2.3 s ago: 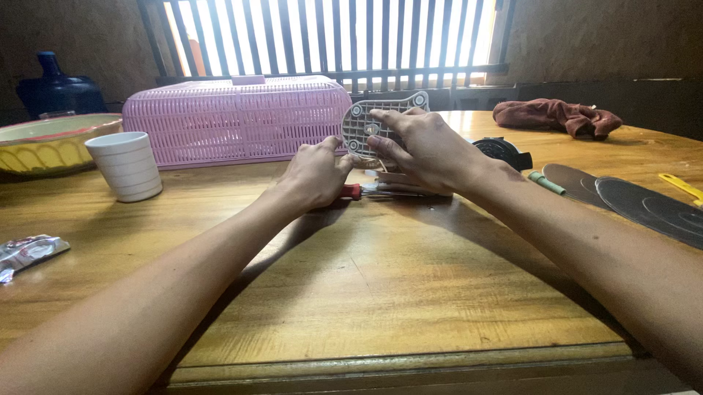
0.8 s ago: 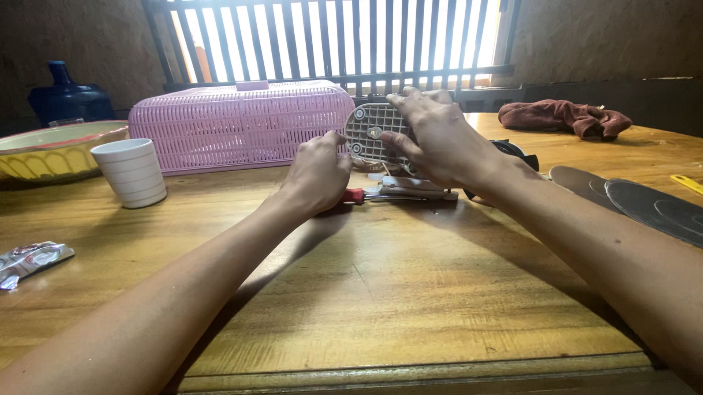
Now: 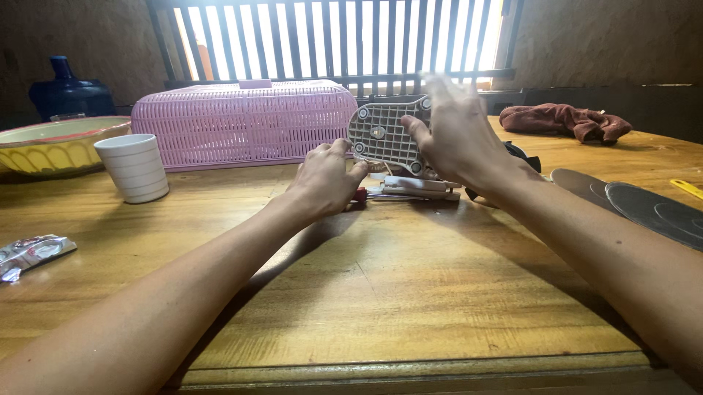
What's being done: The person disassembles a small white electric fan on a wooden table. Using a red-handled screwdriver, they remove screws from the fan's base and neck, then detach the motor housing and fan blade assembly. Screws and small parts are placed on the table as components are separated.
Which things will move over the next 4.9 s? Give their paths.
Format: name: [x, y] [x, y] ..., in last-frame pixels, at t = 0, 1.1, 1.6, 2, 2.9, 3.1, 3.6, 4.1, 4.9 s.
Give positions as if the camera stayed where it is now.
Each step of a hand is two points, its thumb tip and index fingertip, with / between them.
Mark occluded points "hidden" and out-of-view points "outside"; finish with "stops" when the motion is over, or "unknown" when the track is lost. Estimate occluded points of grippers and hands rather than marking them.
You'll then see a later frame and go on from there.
small white electric fan: [398, 139] [393, 149] [394, 148] [406, 151] [389, 145] [388, 146] [384, 149] [407, 168] [392, 172]
red-handled screwdriver: [359, 196] [359, 196] [359, 196] [359, 196] [359, 196] [359, 196] [359, 196] [359, 196] [339, 204]
left hand: [366, 164]/[343, 144] [362, 168]/[356, 147] [364, 175]/[358, 149] [362, 175]/[359, 145] [370, 177]/[375, 172] [371, 185]/[377, 169] [410, 194]/[400, 156] [395, 188]/[391, 148] [342, 215]/[343, 199]
right hand: [401, 121]/[423, 75] [410, 142]/[416, 119] [409, 140]/[416, 112] [427, 173]/[470, 167] [409, 143]/[437, 141] [409, 145]/[437, 152] [398, 132]/[413, 139] [428, 119]/[443, 146] [410, 157]/[429, 176]

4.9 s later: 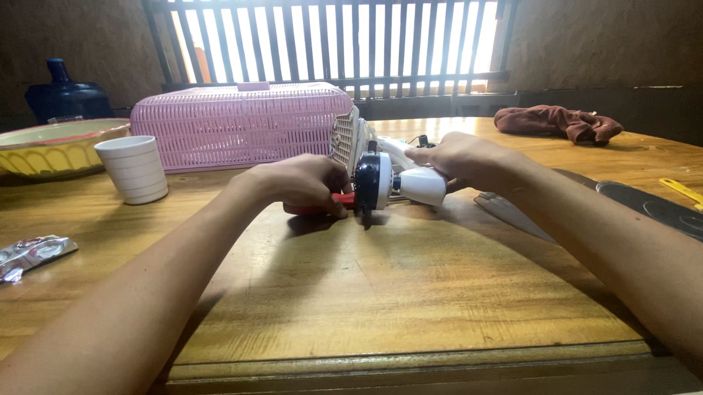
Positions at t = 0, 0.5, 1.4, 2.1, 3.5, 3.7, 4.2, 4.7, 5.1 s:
small white electric fan: [391, 170] [378, 170] [376, 193] [370, 165] [320, 132] [319, 135] stops
red-handled screwdriver: [338, 200] [292, 165] [395, 145] [433, 171] [400, 170] [397, 166] [384, 181] [382, 186] [382, 188]
left hand: [341, 213]/[342, 196] [299, 157]/[297, 172] [397, 150]/[385, 157] [373, 175]/[394, 210] [332, 166]/[326, 159] [318, 171]/[312, 162] [314, 176]/[308, 171] stops
right hand: [409, 155]/[427, 174] [404, 145]/[410, 161] [404, 125]/[394, 146] [418, 123]/[398, 147] [392, 176]/[378, 153] [391, 176]/[372, 152] [384, 180]/[375, 170] [383, 182]/[376, 188] [379, 179]/[386, 197]

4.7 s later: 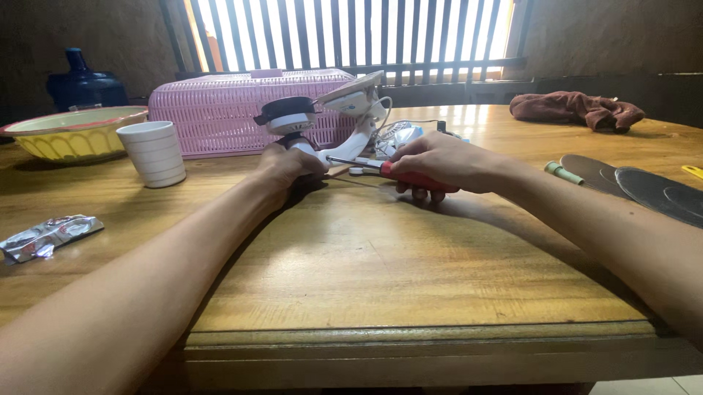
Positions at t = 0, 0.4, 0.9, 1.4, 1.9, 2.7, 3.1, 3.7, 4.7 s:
red-handled screwdriver: [392, 169] [392, 170] [392, 167] [391, 169] [391, 170] [389, 162] [388, 158] [384, 162] [385, 155]
left hand: [324, 168]/[316, 161] [324, 164]/[317, 160] [325, 165]/[315, 161] [327, 163]/[322, 166] [330, 164]/[318, 164] [323, 162]/[318, 168] [321, 146]/[317, 151] [313, 137]/[313, 156] [308, 134]/[312, 150]
right hand: [393, 167]/[386, 173] [389, 163]/[396, 182] [398, 160]/[394, 169] [390, 164]/[374, 169] [390, 165]/[377, 167] [382, 171]/[370, 162] [395, 157]/[379, 153] [384, 162]/[369, 162] [379, 147]/[372, 128]

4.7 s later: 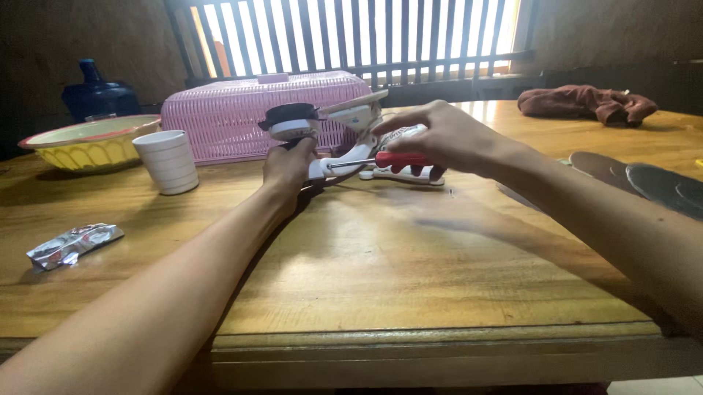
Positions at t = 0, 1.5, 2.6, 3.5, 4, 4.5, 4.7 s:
right hand: [382, 152]/[375, 134] [392, 146]/[382, 161] [400, 152]/[407, 169] [388, 162]/[393, 159] [392, 154]/[393, 154] [383, 157]/[386, 150] [398, 146]/[413, 165]

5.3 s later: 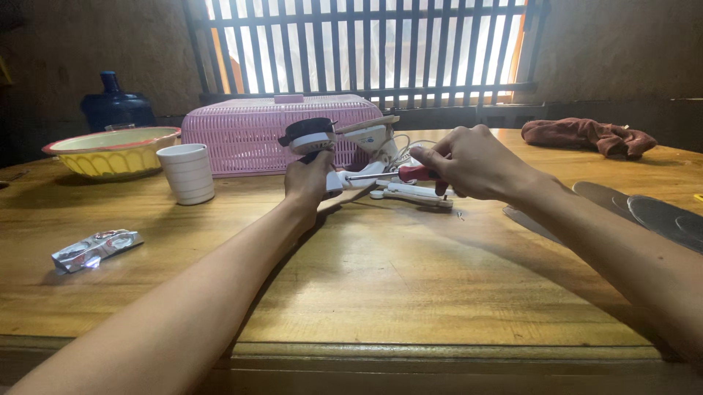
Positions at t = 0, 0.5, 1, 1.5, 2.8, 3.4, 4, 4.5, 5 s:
right hand: [416, 156]/[428, 175] [421, 158]/[426, 158] [409, 178]/[409, 149] [415, 171]/[410, 147] [415, 173]/[421, 153] [421, 168]/[425, 167] [422, 162]/[423, 167] [417, 171]/[423, 159] [419, 175]/[419, 159]

